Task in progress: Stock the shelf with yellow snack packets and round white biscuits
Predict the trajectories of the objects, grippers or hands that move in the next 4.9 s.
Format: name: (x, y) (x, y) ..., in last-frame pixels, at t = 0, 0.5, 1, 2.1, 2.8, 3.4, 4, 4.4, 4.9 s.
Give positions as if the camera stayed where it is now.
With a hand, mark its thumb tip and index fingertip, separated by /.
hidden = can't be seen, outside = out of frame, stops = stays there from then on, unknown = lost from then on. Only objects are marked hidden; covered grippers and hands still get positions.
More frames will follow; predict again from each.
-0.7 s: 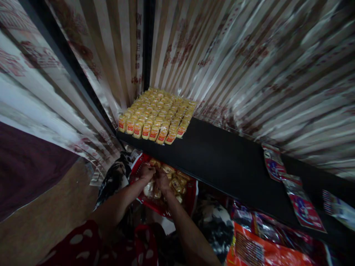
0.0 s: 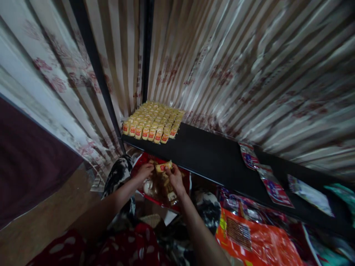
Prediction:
yellow snack packet with red label: (163, 168) (170, 163) (177, 141) (173, 135) (173, 136) (173, 136) (173, 136) (173, 136) hidden
yellow snack packet with red label: hidden hidden hidden hidden hidden hidden (160, 166) (173, 151) (175, 137)
left hand: (154, 167)/(155, 167) (164, 166)/(163, 165) (172, 153)/(174, 150) (173, 147)/(174, 142) (151, 167)/(153, 162) (152, 165)/(156, 161) (155, 168)/(160, 162) (161, 162)/(166, 151) (168, 154)/(173, 145)
right hand: (167, 166)/(167, 164) (171, 164)/(172, 162) (178, 141)/(181, 137) (175, 139)/(176, 138) (157, 169)/(155, 165) (156, 165)/(155, 162) (161, 169)/(161, 165) (176, 153)/(178, 149) (177, 139)/(178, 135)

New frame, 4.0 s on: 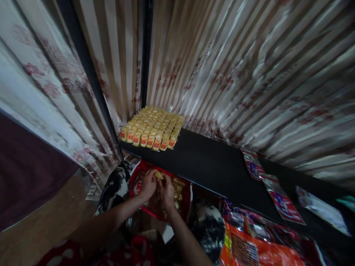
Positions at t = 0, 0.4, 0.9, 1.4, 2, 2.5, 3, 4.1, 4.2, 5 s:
yellow snack packet with red label: (159, 176) (171, 161) (174, 145) (173, 143) (172, 142) (170, 145) stops
yellow snack packet with red label: hidden hidden hidden hidden hidden hidden hidden (155, 185) (154, 180) (157, 167)
left hand: (153, 178)/(159, 172) (159, 172)/(165, 161) (167, 163)/(172, 153) (167, 161)/(173, 151) (168, 159)/(173, 149) (153, 176)/(159, 174) unknown
right hand: (159, 179)/(160, 175) (175, 163)/(177, 158) (177, 147)/(178, 143) (175, 150)/(178, 146) (173, 151)/(173, 149) (165, 174)/(163, 172) (159, 190)/(155, 182) unknown

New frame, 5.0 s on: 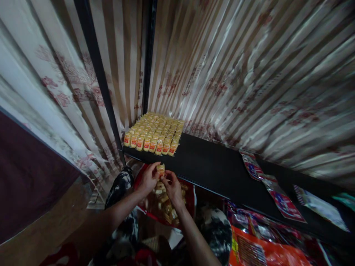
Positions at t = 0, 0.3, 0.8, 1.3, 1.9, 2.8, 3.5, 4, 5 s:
yellow snack packet with red label: (160, 171) (162, 162) (148, 149) (147, 145) stops
yellow snack packet with red label: hidden hidden hidden hidden hidden hidden (155, 194) (159, 189) (155, 157)
left hand: (157, 173)/(160, 163) (158, 164)/(159, 155) (143, 157)/(144, 148) (142, 158)/(145, 149) (142, 156)/(145, 148) (152, 196)/(155, 195) unknown
right hand: (162, 176)/(163, 172) (161, 166)/(162, 162) (148, 153)/(151, 149) (149, 152)/(148, 152) (149, 156)/(146, 149) (158, 199)/(156, 198) (155, 197)/(156, 193) (161, 193)/(161, 183) (157, 158)/(161, 152)

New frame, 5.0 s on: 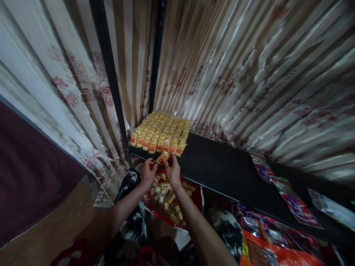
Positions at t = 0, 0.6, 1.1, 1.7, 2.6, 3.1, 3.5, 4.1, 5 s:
yellow snack packet with red label: (163, 157) (161, 147) stops
yellow snack packet with red label: hidden hidden hidden hidden hidden (168, 191) (165, 190) (170, 162) (167, 149)
left hand: (155, 165)/(154, 159) (155, 159)/(159, 152) (155, 160)/(159, 152) (156, 166)/(161, 161) (171, 197)/(171, 192) (164, 195)/(167, 190) (161, 192)/(167, 189) (164, 165)/(167, 155) (158, 163)/(164, 156)
right hand: (165, 159)/(169, 152) (162, 152)/(164, 150) (161, 158)/(159, 153) (164, 169)/(160, 162) unknown

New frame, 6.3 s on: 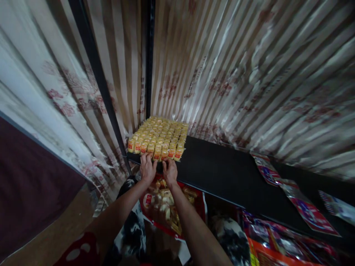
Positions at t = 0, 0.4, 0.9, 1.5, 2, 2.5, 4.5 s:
left hand: (155, 160)/(153, 154) (156, 157)/(154, 154) (156, 157)/(154, 154) (156, 156)/(154, 154) (156, 156)/(153, 154) (155, 156)/(154, 154) (177, 166)/(178, 157)

